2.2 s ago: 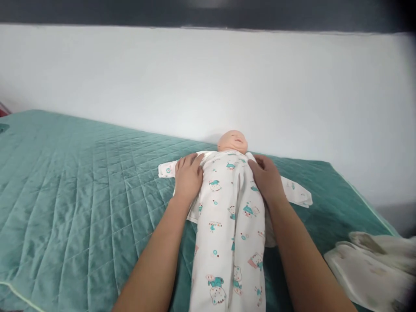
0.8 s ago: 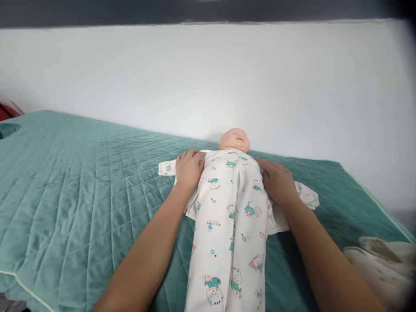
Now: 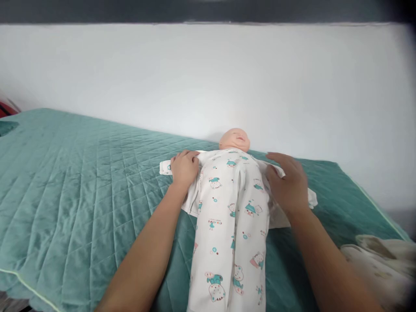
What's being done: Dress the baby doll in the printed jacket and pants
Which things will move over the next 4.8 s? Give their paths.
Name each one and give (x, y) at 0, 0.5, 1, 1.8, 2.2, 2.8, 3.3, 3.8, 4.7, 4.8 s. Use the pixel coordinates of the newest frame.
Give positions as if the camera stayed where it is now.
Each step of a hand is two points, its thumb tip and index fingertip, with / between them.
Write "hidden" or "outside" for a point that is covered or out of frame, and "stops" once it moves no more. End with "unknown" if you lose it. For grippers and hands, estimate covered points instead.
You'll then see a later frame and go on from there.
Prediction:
baby doll with white cloth body: (232, 176) (233, 183) (244, 184) (254, 186) (247, 189) (237, 183) (237, 183) (232, 172) (222, 174) (222, 174)
white printed baby jacket: (273, 204) (195, 192) (202, 190) (206, 189) (203, 191) (197, 189) (268, 197) (267, 201) stops
left hand: (194, 158)/(199, 154) (196, 159)/(199, 157) (194, 157)/(200, 152) (186, 165)/(194, 156) (191, 163)/(193, 153) (185, 165)/(188, 157) (192, 170)/(196, 157) (270, 180)/(266, 177) (271, 176)/(270, 169) (272, 172)/(271, 168)
right hand: (272, 167)/(264, 157) (201, 162)/(200, 158) (206, 162)/(207, 157) (220, 153)/(220, 149) (209, 161)/(209, 156) (262, 167)/(261, 158) (283, 181)/(283, 170) (280, 181)/(283, 174) (284, 181)/(282, 174) (286, 181)/(283, 173)

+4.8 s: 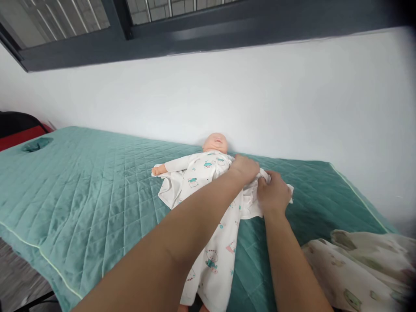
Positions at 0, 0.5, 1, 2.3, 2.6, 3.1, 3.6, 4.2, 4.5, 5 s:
baby doll with white cloth body: (210, 175) (208, 172) (200, 165) (200, 183) stops
white printed baby pants: (218, 234) (218, 234) (218, 234) (200, 221) (199, 226) (196, 237) (197, 242) (197, 244) (198, 241) (199, 240)
left hand: (252, 171)/(253, 167) (248, 165)/(250, 163) (235, 157)/(240, 154) (199, 162)/(197, 155) (199, 164)/(196, 163) (190, 175)/(191, 181) (180, 182)/(184, 185) (174, 191)/(178, 197) (174, 189)/(177, 197) (174, 187)/(175, 197)
right hand: (263, 178)/(264, 172) (266, 178)/(264, 169) (265, 177)/(267, 171) (199, 183)/(205, 161) (193, 176)/(203, 155) (203, 172)/(207, 183) (220, 200)/(220, 209) (221, 199)/(220, 208) (215, 184)/(218, 197) (214, 192)/(215, 200)

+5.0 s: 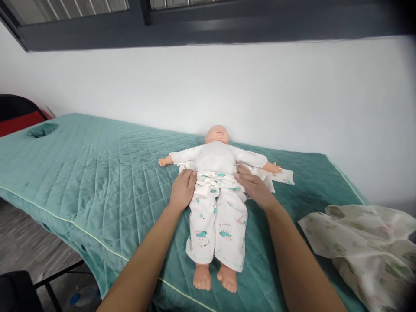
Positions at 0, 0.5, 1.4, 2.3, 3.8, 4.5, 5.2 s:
left hand: (194, 172)/(195, 181) (194, 172)/(193, 182) (193, 171)/(194, 181) (194, 171)/(193, 182) (195, 171)/(195, 180) (193, 171)/(195, 179) (192, 182)/(190, 193)
right hand: (233, 176)/(231, 184) (236, 174)/(239, 186) (230, 163)/(227, 158) (235, 164)/(231, 155) (245, 188)/(245, 202) (229, 204)/(236, 201) (228, 196)/(237, 197)

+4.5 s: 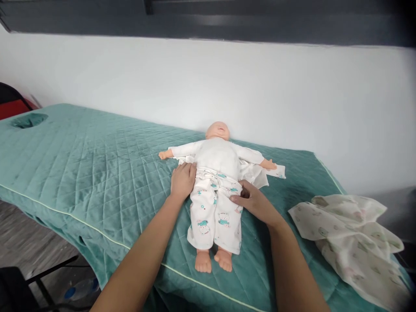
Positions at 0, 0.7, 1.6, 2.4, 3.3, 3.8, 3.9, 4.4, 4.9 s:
white printed baby pants: (216, 208) (216, 209) (215, 200) (214, 194) (213, 205) (211, 212) (210, 213) (208, 220) (205, 264)
left hand: (194, 164)/(195, 172) (193, 174)/(191, 185) (206, 177)/(199, 172) (204, 180)/(194, 190) (196, 201)/(190, 208) (193, 206)/(195, 197) (193, 206)/(197, 197) (200, 233)/(196, 209) (172, 263)/(188, 245)
right hand: (229, 195)/(235, 192) (227, 188)/(235, 189) (229, 176)/(234, 184) (227, 170)/(232, 178) (225, 192)/(231, 200) (223, 211)/(229, 216) (219, 226)/(223, 213) (214, 234)/(220, 218) unknown

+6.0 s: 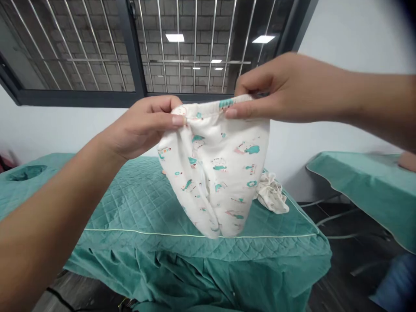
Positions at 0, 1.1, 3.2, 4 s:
baby doll with white cloth body: hidden hidden (158, 168) (137, 170)
white printed baby pants: (214, 165) (202, 188) hidden hidden
left hand: (192, 120)/(182, 127) (205, 189)/(202, 181) unknown
right hand: (228, 104)/(253, 115) (204, 151)/(210, 157) (168, 158)/(168, 152) (160, 160)/(161, 154)

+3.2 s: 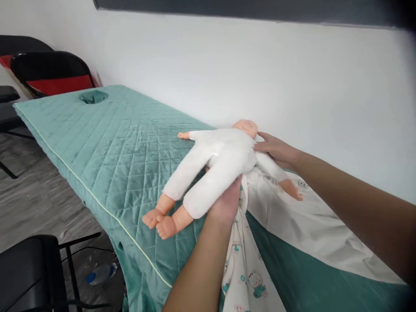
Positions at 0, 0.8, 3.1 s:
baby doll with white cloth body: (221, 156) (187, 145) (187, 145)
white printed baby jacket: (263, 217) (263, 217) outside
right hand: (249, 146)/(249, 133) (226, 141)/(231, 131) unknown

